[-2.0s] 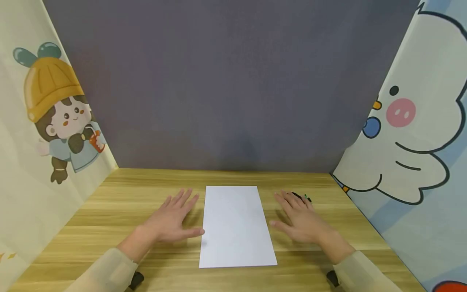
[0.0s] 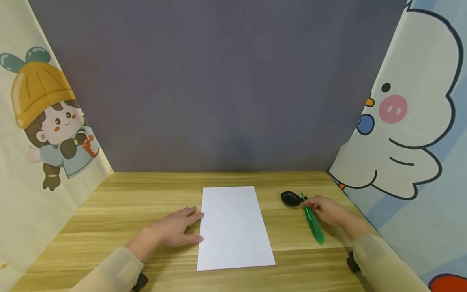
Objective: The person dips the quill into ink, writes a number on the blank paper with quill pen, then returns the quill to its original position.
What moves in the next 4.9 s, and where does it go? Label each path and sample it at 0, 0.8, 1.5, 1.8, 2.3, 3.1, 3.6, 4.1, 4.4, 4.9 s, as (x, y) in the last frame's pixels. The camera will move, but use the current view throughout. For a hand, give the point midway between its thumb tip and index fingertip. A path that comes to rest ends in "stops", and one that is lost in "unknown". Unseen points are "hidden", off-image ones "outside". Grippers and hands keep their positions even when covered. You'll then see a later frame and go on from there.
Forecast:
green feather quill pen: (312, 219) (311, 217) (312, 200) (317, 187) (320, 183) (316, 183) (312, 183) (313, 182) (304, 180) (282, 178)
right hand: (310, 210) (312, 209) (308, 201) (309, 196) (310, 190) (305, 192) (303, 195) (302, 191) (293, 188) (272, 186)

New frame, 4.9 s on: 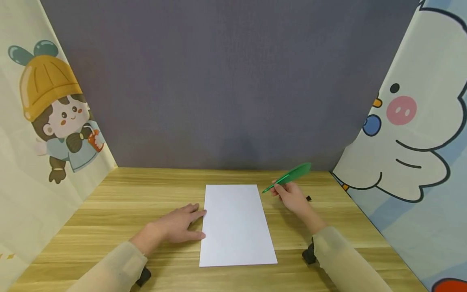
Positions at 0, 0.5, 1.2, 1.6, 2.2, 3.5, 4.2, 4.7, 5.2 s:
green feather quill pen: (286, 178) (271, 174) (260, 174) (257, 174) (255, 173) stops
right hand: (276, 185) (261, 181) (252, 183) (249, 182) stops

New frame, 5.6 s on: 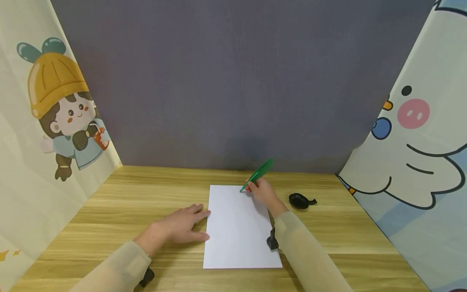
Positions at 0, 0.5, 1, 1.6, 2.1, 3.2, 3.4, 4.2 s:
green feather quill pen: (257, 175) (254, 176) (252, 176) (249, 178) (245, 180) (239, 185) (238, 186) (236, 191)
right hand: (249, 183) (247, 185) (244, 187) (241, 189) (238, 190) (232, 198) (230, 199) (228, 205)

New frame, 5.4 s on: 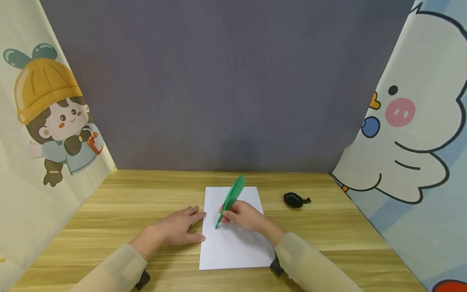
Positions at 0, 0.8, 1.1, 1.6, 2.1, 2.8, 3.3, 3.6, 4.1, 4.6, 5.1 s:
green feather quill pen: (230, 200) (235, 207) (236, 208) (240, 211) (245, 214) (256, 215) (265, 213) (268, 211) (270, 208) (272, 205) (273, 201)
right hand: (223, 216) (227, 223) (228, 225) (233, 229) (239, 233) (251, 232) (260, 231) (263, 229) (266, 225) (268, 220) (268, 216)

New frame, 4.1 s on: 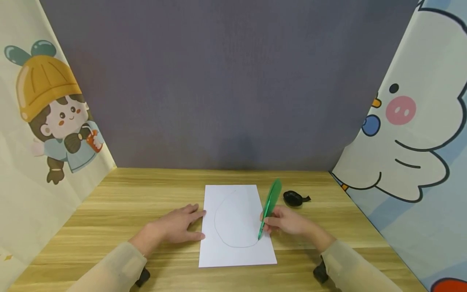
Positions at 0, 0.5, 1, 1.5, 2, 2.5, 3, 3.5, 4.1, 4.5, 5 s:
green feather quill pen: (269, 207) (271, 203) (272, 199) (274, 194) (273, 190) (271, 188) (269, 186) (265, 184) (258, 183) (253, 184) (246, 184)
right hand: (265, 224) (267, 218) (267, 214) (269, 210) (268, 205) (266, 201) (263, 199) (259, 197) (252, 197) (247, 197) (241, 197)

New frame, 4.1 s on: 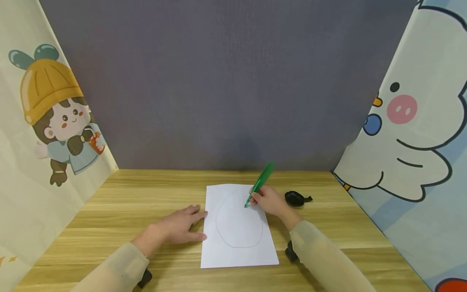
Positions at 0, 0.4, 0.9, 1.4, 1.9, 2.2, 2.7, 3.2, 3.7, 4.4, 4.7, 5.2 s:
green feather quill pen: (259, 183) (254, 184) (247, 185) (242, 186) (237, 188) (235, 189) (230, 191) (229, 192) (250, 188) (286, 192) (296, 192) (304, 190)
right hand: (253, 197) (248, 197) (242, 197) (236, 199) (231, 200) (229, 202) (224, 206) (223, 207) (241, 201) (277, 204) (286, 203) (294, 200)

